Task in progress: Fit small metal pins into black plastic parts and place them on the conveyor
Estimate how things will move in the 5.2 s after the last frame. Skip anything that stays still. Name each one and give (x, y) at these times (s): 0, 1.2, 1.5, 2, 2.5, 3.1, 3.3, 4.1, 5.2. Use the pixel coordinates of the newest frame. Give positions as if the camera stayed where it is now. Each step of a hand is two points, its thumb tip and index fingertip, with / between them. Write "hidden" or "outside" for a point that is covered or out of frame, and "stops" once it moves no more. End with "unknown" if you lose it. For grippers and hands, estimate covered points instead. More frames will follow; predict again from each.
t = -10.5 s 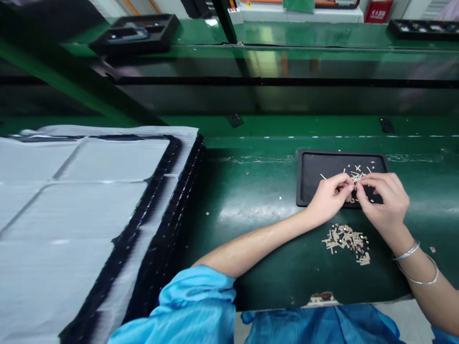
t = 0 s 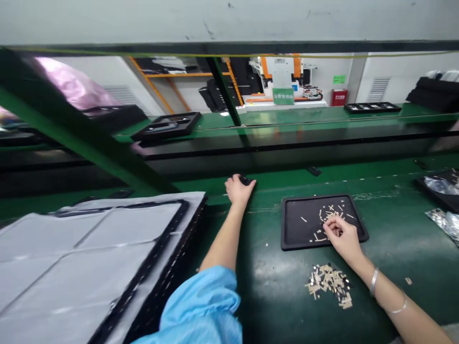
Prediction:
black plastic part: (245, 180) (314, 222) (315, 222) (315, 222) (314, 222) stops
small metal pin strip: (324, 225) (334, 222) (333, 224) stops
left hand: (255, 180)/(244, 176) (326, 222)/(319, 224) (328, 226)/(319, 227) (328, 227)/(320, 228) (328, 226)/(320, 227) (328, 226)/(320, 226) (327, 225)/(319, 225) (328, 227)/(332, 221) (331, 235)/(330, 216)
right hand: (326, 226)/(326, 231) (335, 222)/(337, 224) (334, 224)/(336, 226) (333, 223)/(335, 225) (333, 223)/(336, 224) (333, 222)/(336, 223) (332, 221)/(335, 223) (329, 225)/(336, 225) (330, 228)/(335, 231)

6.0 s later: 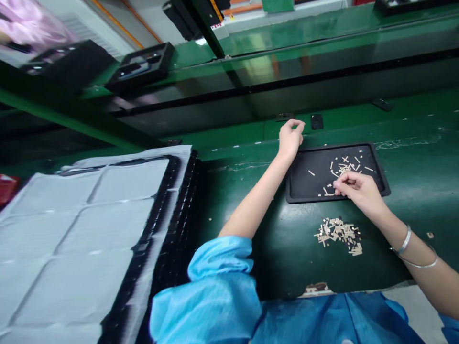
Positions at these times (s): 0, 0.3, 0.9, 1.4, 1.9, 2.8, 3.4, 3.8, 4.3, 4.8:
small metal pin strip: hidden hidden hidden hidden hidden hidden hidden hidden (343, 204) (343, 194)
right hand: (332, 182)/(337, 189) (332, 200)/(333, 206) (334, 216)/(334, 219) (334, 217)/(335, 222) (333, 195)/(343, 198) (334, 193)/(340, 196) (347, 198)/(344, 202) (349, 203)/(349, 207) (347, 206)/(350, 211) (339, 199)/(348, 201)

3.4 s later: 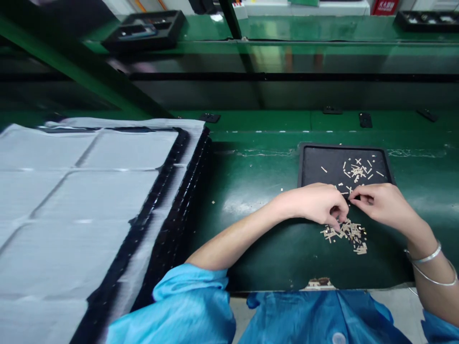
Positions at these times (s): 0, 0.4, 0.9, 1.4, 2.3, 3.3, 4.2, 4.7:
small metal pin strip: hidden hidden (352, 204) (354, 194) (348, 179) (348, 182) stops
left hand: (340, 227)/(338, 226) (349, 187)/(337, 197) (345, 215)/(334, 215) (342, 217)/(343, 219) (350, 182)/(344, 187) (344, 186)/(344, 193) (344, 184)/(343, 189) (348, 179)/(339, 184)
right hand: (354, 199)/(350, 203) (354, 204)/(353, 209) (355, 206)/(357, 211) (351, 198)/(357, 201) (350, 181)/(350, 185) (353, 183)/(351, 188) (350, 184)/(348, 185) (355, 181)/(354, 180)

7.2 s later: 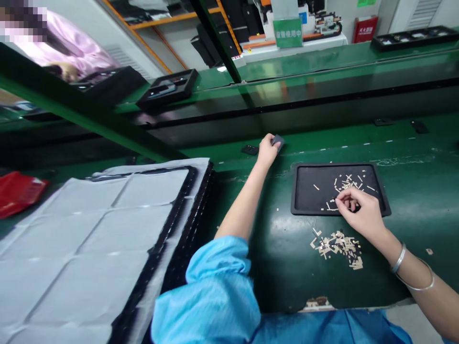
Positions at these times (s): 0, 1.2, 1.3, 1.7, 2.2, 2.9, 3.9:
black plastic part: (278, 141) (330, 194) (329, 195) (329, 195) (327, 196) (328, 198) (325, 194)
small metal pin strip: (336, 200) (343, 191) (343, 191) (344, 190) (345, 189) (346, 189) (342, 195)
left hand: (281, 145)/(279, 143) (342, 196)/(332, 189) (342, 196)/(332, 189) (344, 196)/(333, 190) (345, 195)/(333, 188) (342, 196)/(335, 186) (344, 200)/(339, 180)
right hand: (340, 200)/(339, 204) (344, 192)/(347, 192) (344, 192)/(347, 192) (344, 190)/(347, 191) (344, 189)/(347, 191) (341, 191)/(349, 191) (340, 197)/(346, 198)

